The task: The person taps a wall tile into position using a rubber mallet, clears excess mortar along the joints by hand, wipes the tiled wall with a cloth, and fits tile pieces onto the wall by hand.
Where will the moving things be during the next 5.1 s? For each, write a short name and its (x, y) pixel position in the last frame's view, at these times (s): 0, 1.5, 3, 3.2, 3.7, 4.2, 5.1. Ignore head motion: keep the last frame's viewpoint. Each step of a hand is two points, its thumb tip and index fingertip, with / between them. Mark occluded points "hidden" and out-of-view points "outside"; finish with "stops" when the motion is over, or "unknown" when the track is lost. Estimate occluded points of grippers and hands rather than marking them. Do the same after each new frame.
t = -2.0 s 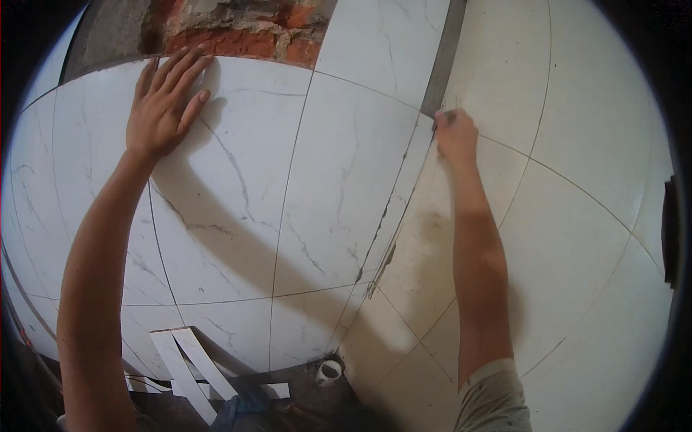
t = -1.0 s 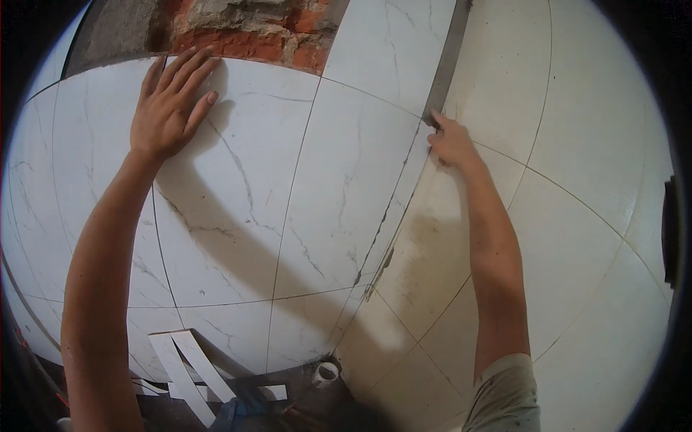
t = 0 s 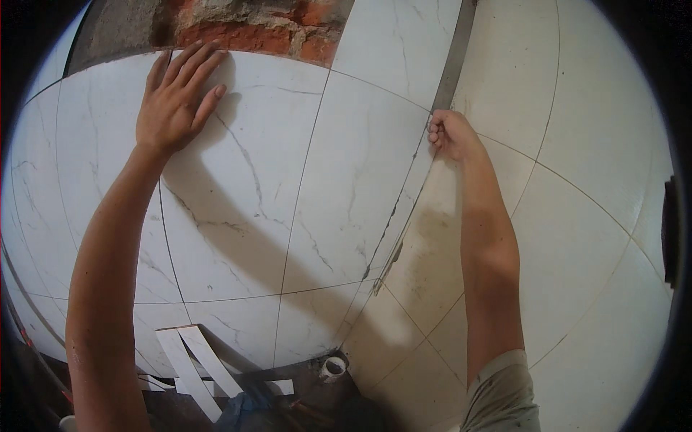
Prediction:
right hand: (434, 120)/(438, 124) (437, 118)/(441, 119) (442, 126)/(438, 114) (438, 130)/(435, 115) (443, 131)/(437, 118) (434, 117)/(432, 120) (409, 205)/(410, 176)

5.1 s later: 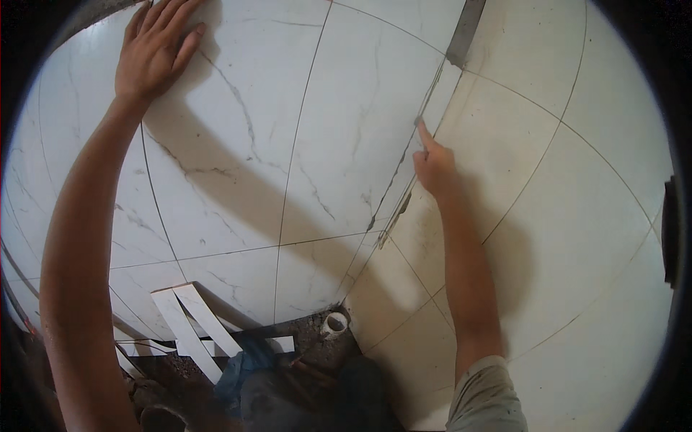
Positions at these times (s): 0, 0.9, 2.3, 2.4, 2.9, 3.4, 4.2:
right hand: (420, 154)/(421, 123) (376, 243)/(370, 230) (459, 74)/(454, 66) (462, 74)/(462, 62) (444, 60)/(442, 64) (470, 65)/(456, 59) (463, 72)/(462, 58)

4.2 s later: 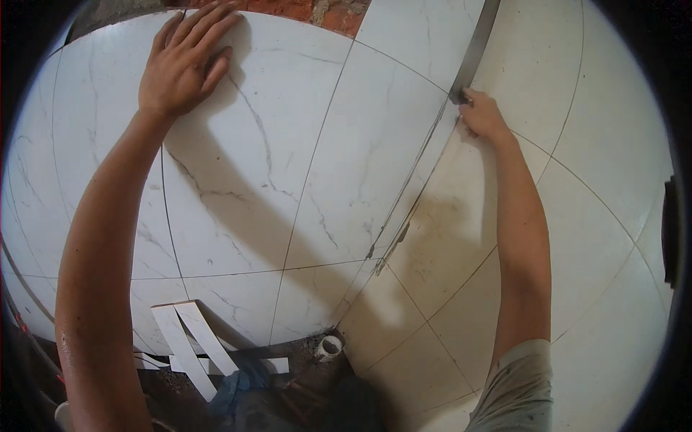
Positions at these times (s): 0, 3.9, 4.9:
left hand: (218, 49)/(239, 12) (204, 43)/(212, 8) (206, 50)/(226, 14)
right hand: (465, 108)/(464, 94) (376, 279)/(382, 284) (463, 119)/(466, 98)

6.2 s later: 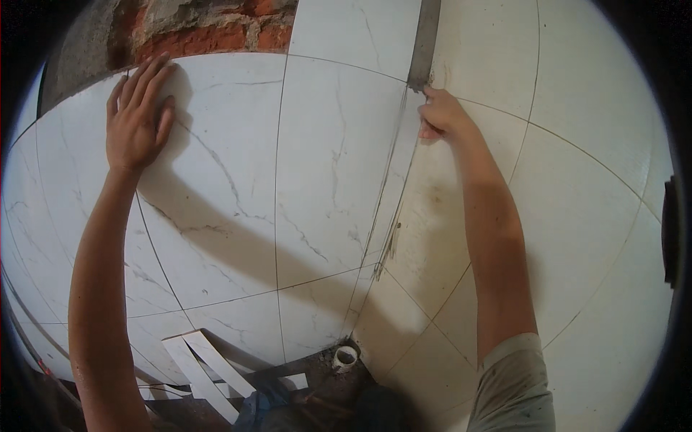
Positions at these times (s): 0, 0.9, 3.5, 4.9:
blue cloth: (262, 403) (262, 403) (267, 383) (395, 173)
right hand: (426, 116)/(426, 93) (432, 95)/(429, 92) (262, 360)/(266, 351) (365, 165)/(393, 144)

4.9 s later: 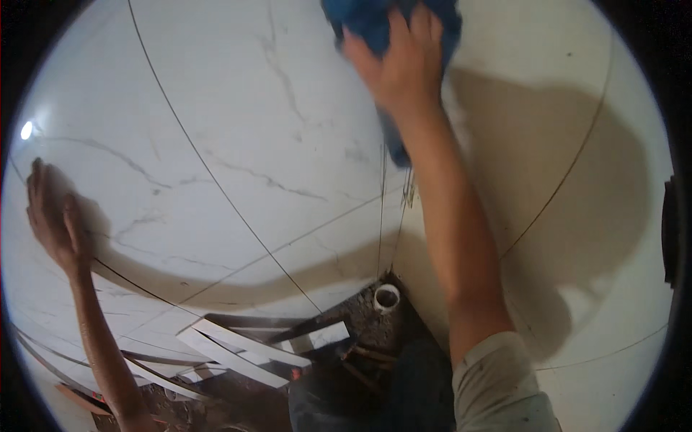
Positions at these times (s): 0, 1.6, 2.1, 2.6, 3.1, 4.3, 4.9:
blue cloth: (391, 38) (395, 164) (387, 231) (405, 107) (377, 252) (340, 279) (337, 293)
right hand: (346, 48)/(384, 9) (406, 127)/(427, 101) (375, 238)/(413, 205) (386, 13)/outside (366, 255)/(384, 239) (394, 253)/(377, 247) (338, 283)/(344, 237)

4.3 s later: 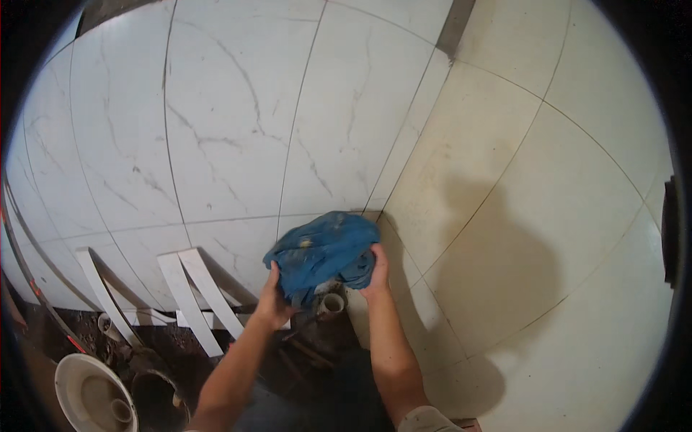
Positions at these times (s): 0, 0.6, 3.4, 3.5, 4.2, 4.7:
blue cloth: (322, 252) (329, 246) (385, 283) (382, 310) (426, 346) (416, 242)
left hand: (277, 258)/(286, 252) (316, 294)/(322, 249) (200, 343)/(199, 320) (211, 375)/(209, 355) outside outside
right hand: (366, 245)/(354, 240) (336, 236)/(346, 213) (387, 307)/(381, 292) (386, 331)/(381, 312) (437, 358)/(432, 346) (421, 263)/(414, 250)

